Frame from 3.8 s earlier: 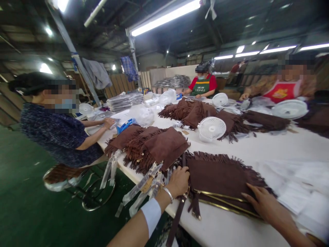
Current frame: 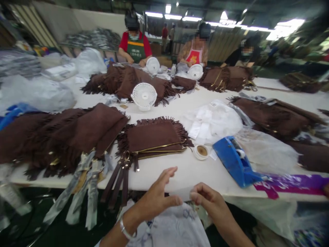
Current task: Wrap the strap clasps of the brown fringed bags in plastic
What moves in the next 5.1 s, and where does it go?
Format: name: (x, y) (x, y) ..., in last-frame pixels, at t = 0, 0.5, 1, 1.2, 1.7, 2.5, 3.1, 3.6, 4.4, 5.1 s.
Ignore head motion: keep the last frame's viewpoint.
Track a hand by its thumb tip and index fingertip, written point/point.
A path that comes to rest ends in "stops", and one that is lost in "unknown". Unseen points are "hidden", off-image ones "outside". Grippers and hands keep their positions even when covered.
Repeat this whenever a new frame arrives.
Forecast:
small clear plastic sleeve: (184, 195) (151, 193) (133, 198) (126, 198) (116, 194) (111, 198) (115, 191) (117, 191) (120, 191) (122, 189)
left hand: (180, 201)/(177, 174) (144, 194)/(143, 205) (125, 203)/(125, 212) (116, 202)/(121, 210) (115, 187)/(115, 194) (111, 186)/(112, 193) (111, 191)/(113, 197) (112, 192)/(116, 197) (118, 187)/(122, 195) (123, 185)/(121, 192)
right hand: (192, 195)/(195, 200) (156, 187)/(161, 194) (138, 186)/(144, 193) (129, 185)/(137, 193) (127, 157)/(133, 157) (125, 169)/(128, 173) (122, 174)/(126, 169) (123, 172)/(127, 169) (126, 167)/(132, 170) (127, 167)/(135, 172)

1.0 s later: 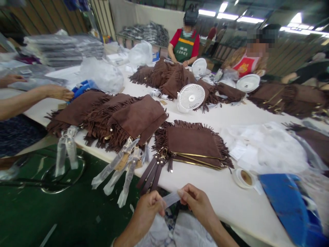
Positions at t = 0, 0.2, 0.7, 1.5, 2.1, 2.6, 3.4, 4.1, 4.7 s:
small clear plastic sleeve: (171, 199) (166, 196) (159, 189) (154, 190) (157, 185) (158, 186) (163, 188) (164, 186) (165, 185)
left hand: (165, 201)/(164, 209) (161, 197)/(162, 207) (161, 182)/(159, 189) (158, 180)/(156, 186) (155, 184)/(156, 190) (155, 185)/(157, 191) (162, 183)/(162, 191) (167, 183)/(160, 188) (164, 183)/(161, 190)
right hand: (180, 190)/(183, 199) (173, 186)/(178, 197) (170, 155)/(173, 157) (171, 168)/(170, 171) (171, 173)/(169, 167) (170, 171)/(169, 167) (173, 167)/(174, 171) (173, 167)/(177, 173) (174, 166)/(177, 172)

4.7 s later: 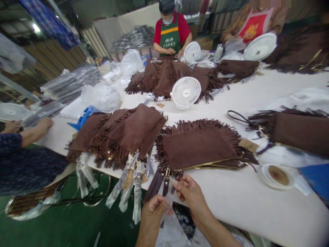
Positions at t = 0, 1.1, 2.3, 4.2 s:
brown fringed bag: (199, 148) (199, 146) (195, 155) (192, 158)
small clear plastic sleeve: (169, 202) (175, 197) (174, 206) (181, 202)
left hand: (168, 199)/(168, 207) (174, 194)/(175, 201) (173, 201)/(175, 205) (176, 188)/(178, 193)
right hand: (174, 181)/(180, 185) (178, 178)/(182, 187) (175, 185)/(178, 193) unknown

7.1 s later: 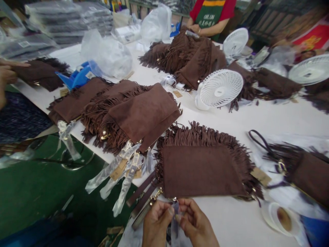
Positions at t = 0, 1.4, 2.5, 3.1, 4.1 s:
brown fringed bag: (200, 169) (201, 170) (202, 171) (202, 170) (209, 174)
small clear plastic sleeve: (175, 220) (174, 221) (175, 220) (173, 217) (179, 230)
left hand: (175, 206)/(172, 211) (178, 202)/(178, 202) (176, 199)/(177, 201) (174, 203)/(174, 201) (180, 211)/(177, 207)
right hand: (176, 213)/(177, 205) (184, 211)/(181, 204) (183, 203)/(179, 207) (180, 202)/(178, 203) (185, 221)/(176, 211)

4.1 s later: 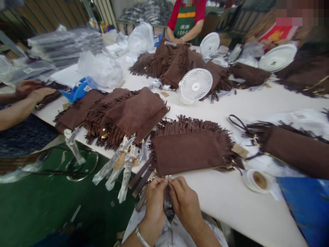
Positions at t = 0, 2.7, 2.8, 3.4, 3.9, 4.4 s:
brown fringed bag: (188, 151) (190, 154) (184, 156) (180, 153) stops
small clear plastic sleeve: (168, 196) (163, 195) (158, 199) (159, 195) (159, 194) (159, 197)
left hand: (167, 181)/(166, 181) (165, 180)/(164, 182) (163, 181)/(163, 183) (160, 180)/(162, 183) (159, 184)/(163, 183) (159, 182)/(161, 188)

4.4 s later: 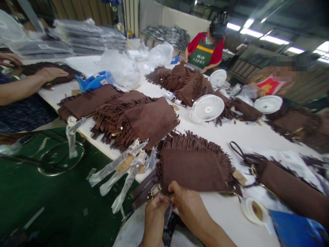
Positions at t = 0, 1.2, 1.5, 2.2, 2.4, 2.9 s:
brown fringed bag: (193, 170) (193, 170) (194, 172) (200, 173) stops
small clear plastic sleeve: (169, 213) (173, 217) (173, 219) (178, 223) (180, 223) (181, 224)
left hand: (170, 196)/(170, 202) (174, 202)/(174, 198) (176, 203)/(174, 202) (174, 206)/(174, 205) (174, 206)/(176, 206) (178, 205)/(179, 205)
right hand: (178, 199)/(171, 195) (178, 200)/(177, 203) (176, 203)/(174, 205) (180, 215)/(177, 209) (184, 216)/(178, 208) (186, 214)/(179, 205)

